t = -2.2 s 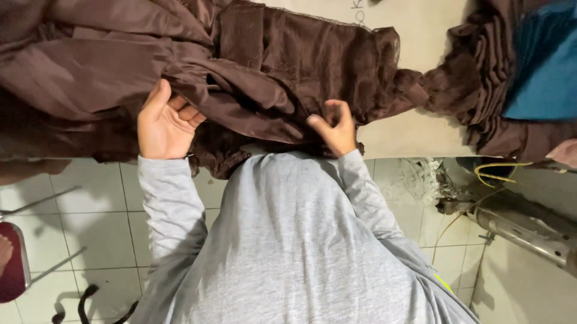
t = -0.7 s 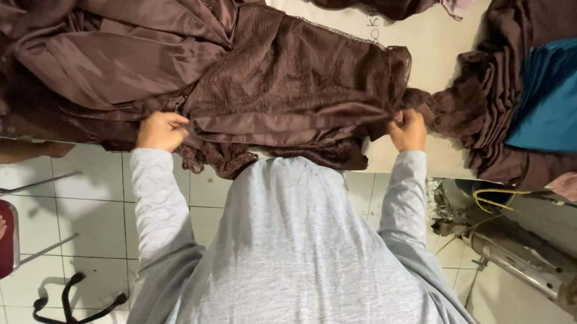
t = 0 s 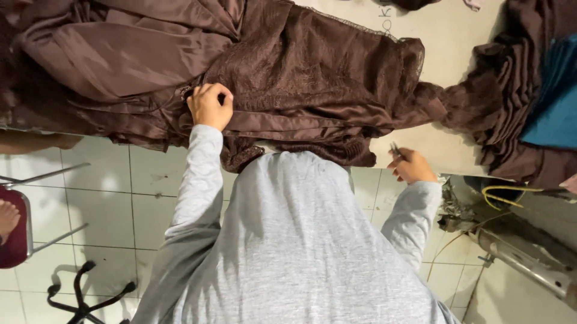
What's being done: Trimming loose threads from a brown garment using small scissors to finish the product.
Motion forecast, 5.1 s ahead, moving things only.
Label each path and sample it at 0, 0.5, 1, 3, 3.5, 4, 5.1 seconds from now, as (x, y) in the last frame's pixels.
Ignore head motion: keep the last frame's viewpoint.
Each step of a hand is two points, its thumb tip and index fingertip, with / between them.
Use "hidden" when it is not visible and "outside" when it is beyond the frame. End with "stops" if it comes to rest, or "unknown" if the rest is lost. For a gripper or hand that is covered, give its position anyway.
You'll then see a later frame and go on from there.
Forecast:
brown satin garment: (252, 86) (243, 92) (252, 114) (298, 114) (303, 107) (326, 111) (341, 104)
small red-handled thread snips: (396, 153) (303, 126) (289, 134) hidden (433, 109) (479, 142) (473, 152)
left hand: (231, 96)/(227, 96) (236, 100)/(237, 99) (266, 121)/(263, 122) (275, 55)/(268, 63) unknown
right hand: (393, 156)/(389, 158) (306, 124)/(300, 113) (276, 140)/(284, 127) unknown

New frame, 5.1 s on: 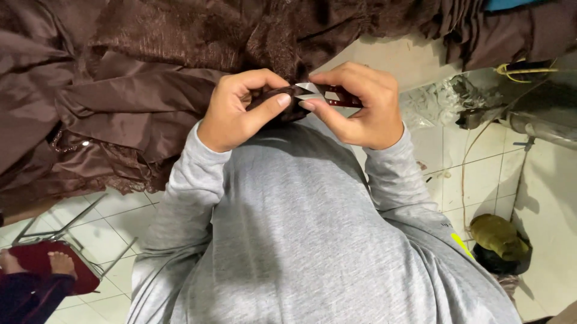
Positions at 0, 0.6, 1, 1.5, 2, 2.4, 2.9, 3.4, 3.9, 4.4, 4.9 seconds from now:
brown satin garment: (171, 90) (171, 88) (168, 92) (172, 107) (172, 107) (172, 107) (182, 100) (177, 101) (178, 105) (175, 106) (173, 109)
small red-handled thread snips: (325, 95) (325, 93) (320, 95) (355, 71) (373, 58) (302, 100) (301, 100) (309, 103) (307, 100) (286, 124) (280, 127)
left hand: (289, 96)/(291, 95) (290, 98)/(292, 97) (289, 98)/(291, 98) (310, 196)/(303, 205) unknown

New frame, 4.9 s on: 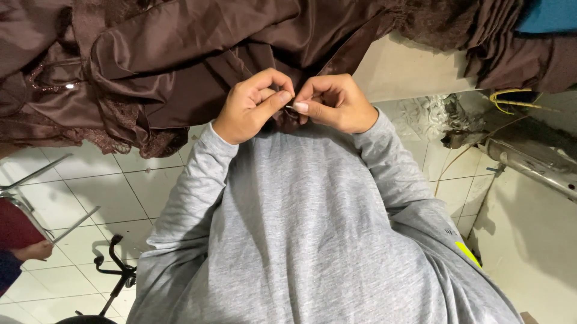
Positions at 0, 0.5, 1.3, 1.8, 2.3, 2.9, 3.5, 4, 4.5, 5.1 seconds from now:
small red-handled thread snips: (305, 107) (320, 102) (307, 111) (301, 111) (311, 107) (301, 96) stops
left hand: (292, 94)/(298, 91) (221, 88)/(226, 105) (269, 93)/(276, 108) (271, 91)/(280, 109) (255, 84)/(270, 105) (252, 81)/(263, 97) (257, 83)/(268, 93) (253, 85)/(272, 96) (263, 84)/(278, 92) (256, 86)/(272, 96)
right hand: (293, 108)/(291, 106) (292, 100)/(293, 97) (294, 101)/(295, 91) (296, 106)/(294, 108) (296, 109)/(294, 81) (286, 96)/(291, 82) (283, 94)/(293, 80) (285, 97)/(294, 83) (281, 94)/(289, 81) (279, 96)/(289, 72)

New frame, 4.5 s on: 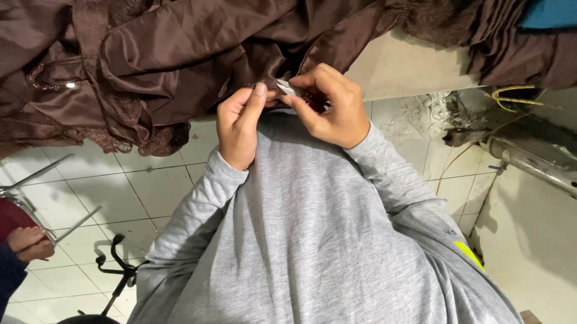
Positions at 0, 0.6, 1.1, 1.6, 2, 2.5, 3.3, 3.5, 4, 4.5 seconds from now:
brown satin garment: (198, 59) (192, 59) (163, 67) (157, 66) (165, 65) (143, 60) (94, 81) (94, 84) (82, 88) (82, 85)
small red-handled thread snips: (298, 94) (303, 94) (305, 96) (304, 90) (295, 95) (297, 92) (222, 92) (224, 100) (223, 101) (228, 96)
left hand: (266, 85)/(281, 92) (258, 87)/(275, 97) (242, 88)/(260, 94) (235, 86)/(258, 91) (234, 84)/(257, 87) (260, 98)/(262, 92) (186, 98)/(193, 83) (186, 104)/(195, 90) (189, 107)/(199, 97) (197, 100)/(205, 89)
right hand: (284, 94)/(291, 82) (282, 97)/(291, 73) (276, 92)/(277, 85) (288, 78)/(287, 77) (264, 89)/(264, 80) (268, 96)/(270, 92) (211, 100)/(197, 80) (212, 102)/(200, 91) (218, 102)/(209, 95) (222, 100)/(216, 93)

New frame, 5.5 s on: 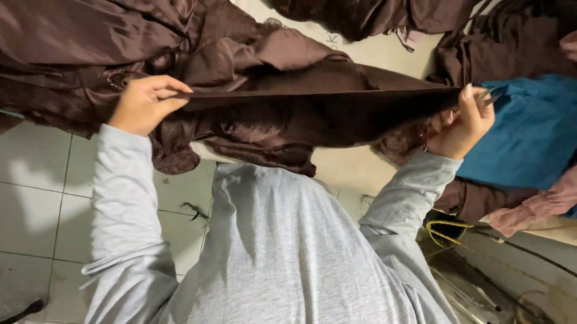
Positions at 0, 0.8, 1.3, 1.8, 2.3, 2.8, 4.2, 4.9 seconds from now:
brown satin garment: (252, 99) (260, 100) (248, 98) (252, 110) (247, 101) (293, 109) (208, 105) (240, 118)
small red-handled thread snips: (478, 101) (440, 123) (451, 127) (415, 153) (272, 146) (535, 164) (444, 138) (265, 129)
left hand: (187, 102)/(192, 91) (162, 80)/(164, 78) (176, 90)/(191, 84) (210, 168)/(219, 163) (257, 159)/(264, 148) (160, 149)/(134, 141) outside (251, 146)/(249, 112)
right hand: (465, 87)/(463, 106) (434, 107)/(436, 120) (444, 111)/(444, 126) (401, 138)/(410, 138) (262, 173)/(265, 119) (537, 142)/(527, 148) (441, 133)/(448, 123) (255, 131)/(253, 132)

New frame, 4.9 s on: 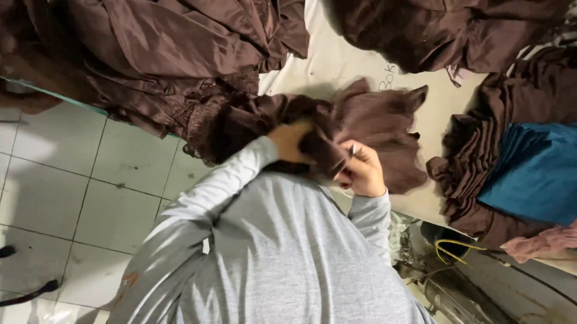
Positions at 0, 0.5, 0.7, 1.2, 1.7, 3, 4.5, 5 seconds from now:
brown satin garment: (307, 135) (254, 91) (231, 72) (169, 20) (160, 35) stops
small red-handled thread snips: (352, 155) (393, 150) (373, 147) (397, 143) hidden (318, 160) (381, 148) (367, 162)
brown satin garment: (433, 32) (433, 32) (433, 32) (433, 32) (416, 4) (343, 84) (386, 77) (381, 87)
right hand: (343, 155)/(339, 156) (393, 130)/(384, 127) (374, 125)/(365, 124) (397, 135)/(382, 137) (346, 31)/(354, 23) (307, 170)/(307, 171) (373, 135)/(378, 153) (357, 146)/(362, 152)

